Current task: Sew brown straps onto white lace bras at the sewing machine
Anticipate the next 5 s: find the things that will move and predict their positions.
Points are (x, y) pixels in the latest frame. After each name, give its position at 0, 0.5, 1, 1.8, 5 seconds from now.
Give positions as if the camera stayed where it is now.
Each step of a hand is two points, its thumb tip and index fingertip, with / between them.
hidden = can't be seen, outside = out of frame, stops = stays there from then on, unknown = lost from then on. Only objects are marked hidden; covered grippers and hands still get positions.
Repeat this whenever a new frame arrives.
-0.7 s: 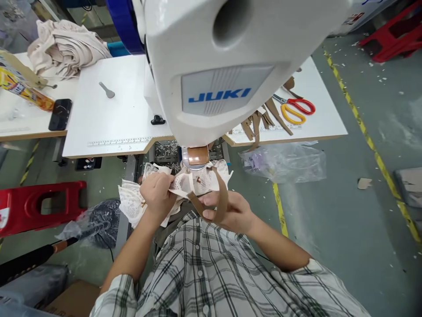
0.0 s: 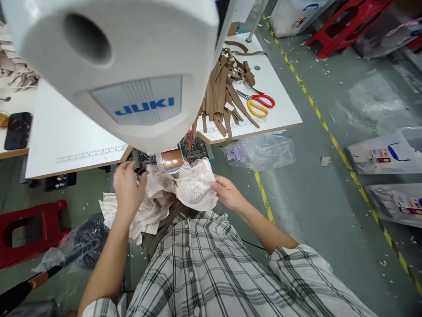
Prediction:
white lace bra: (188, 184) (193, 203) (189, 204) (186, 217) (179, 183)
brown strap: hidden hidden (226, 99) (188, 173) hidden
left hand: (151, 172)/(144, 165) (197, 184)/(191, 195) (184, 182)/(179, 193) (187, 186)/(180, 199) (171, 162)/(175, 161)
right hand: (208, 182)/(203, 186) (214, 107)/(215, 109) (222, 94)/(221, 101) (197, 175)/(184, 178) (174, 132)/(179, 135)

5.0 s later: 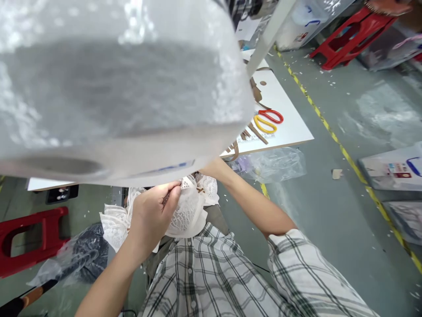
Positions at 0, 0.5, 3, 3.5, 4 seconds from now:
white lace bra: (185, 211) (184, 206) (184, 195) stops
left hand: (177, 188)/(181, 185) (170, 192)/(175, 188) (186, 197)/(184, 179) (185, 198)/(184, 181) (169, 190)/(165, 181)
right hand: (180, 155)/(186, 158) (177, 156)/(181, 158) (178, 154)/(176, 155) (181, 153)/(179, 154) (188, 160)/(189, 157)

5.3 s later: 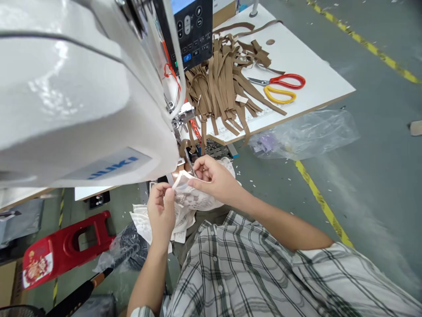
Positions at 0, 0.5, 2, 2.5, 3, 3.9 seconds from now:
white lace bra: (189, 195) (214, 201) (215, 183) (207, 186) (223, 185) (223, 185)
white lace bra: (142, 222) (142, 222) (142, 222) (140, 232) (104, 272) (215, 222)
brown strap: (195, 169) (221, 198) hidden hidden hidden hidden
left hand: (170, 189)/(174, 190) (188, 194)/(203, 202) (193, 201)/(192, 186) (158, 221)/(158, 220) (171, 235)/(171, 237) (206, 200)/(205, 213)
right hand: (188, 183)/(194, 172) (215, 202)/(218, 202) (235, 164)/(237, 159) (204, 191)/(205, 181) (179, 255)/(176, 241) (212, 78)/(210, 82)

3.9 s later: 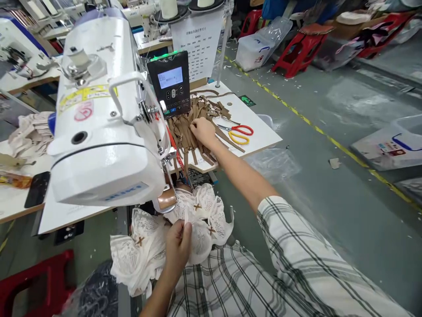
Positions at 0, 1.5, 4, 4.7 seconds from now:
white lace bra: (191, 231) (175, 240) (168, 216) (172, 213)
brown strap: (194, 126) (193, 199) hidden hidden
left hand: (188, 222)/(188, 236) (196, 221)/(200, 230) (163, 209)/(168, 203) (157, 212)/(161, 206)
right hand: (193, 125)/(192, 127) (190, 201)/(188, 204) unknown

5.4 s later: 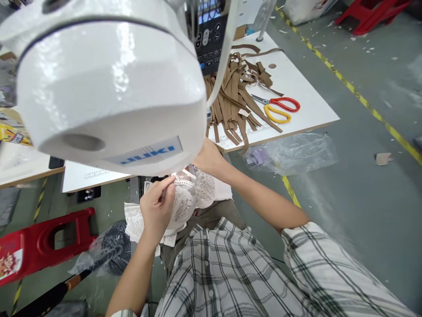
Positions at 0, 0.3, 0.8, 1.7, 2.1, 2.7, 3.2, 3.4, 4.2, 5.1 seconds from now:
white lace bra: (191, 192) (192, 191) (193, 190) (193, 189) (193, 189) (191, 192) (189, 202) (195, 203) (195, 225) (202, 222)
brown strap: hidden hidden hidden hidden (194, 154) (198, 163) (199, 176) (203, 183) (185, 202) hidden
left hand: (171, 186)/(175, 178) (175, 183)/(179, 176) (175, 181)/(180, 176) (173, 180)/(178, 175) (171, 180)/(176, 175) (170, 180)/(174, 174) (186, 199)/(181, 195) (192, 208)/(182, 216) (189, 225)/(183, 242) (197, 198)/(201, 191)
right hand: (180, 152)/(178, 150) (183, 150)/(182, 151) (182, 148)/(181, 148) (185, 148)/(185, 149) (189, 149)/(190, 147) (195, 172)/(199, 168) (204, 181)/(199, 184) (202, 195)/(202, 195) (207, 194)/(208, 185) (236, 108)/(236, 105)

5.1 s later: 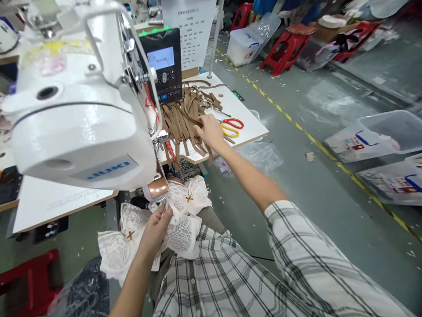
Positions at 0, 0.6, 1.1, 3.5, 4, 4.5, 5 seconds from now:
white lace bra: (178, 232) (176, 238) (177, 254) (161, 217) (163, 216) (165, 214) (169, 208)
brown strap: (196, 126) (187, 159) (185, 216) hidden hidden hidden hidden
left hand: (171, 209)/(176, 203) (167, 212)/(167, 216) (177, 219)/(180, 229) (152, 198)/(159, 189) (153, 197)/(159, 189) (154, 198)/(159, 190) (154, 201)/(159, 194)
right hand: (197, 129)/(197, 127) (191, 159)/(191, 158) (182, 215)/(184, 212) unknown

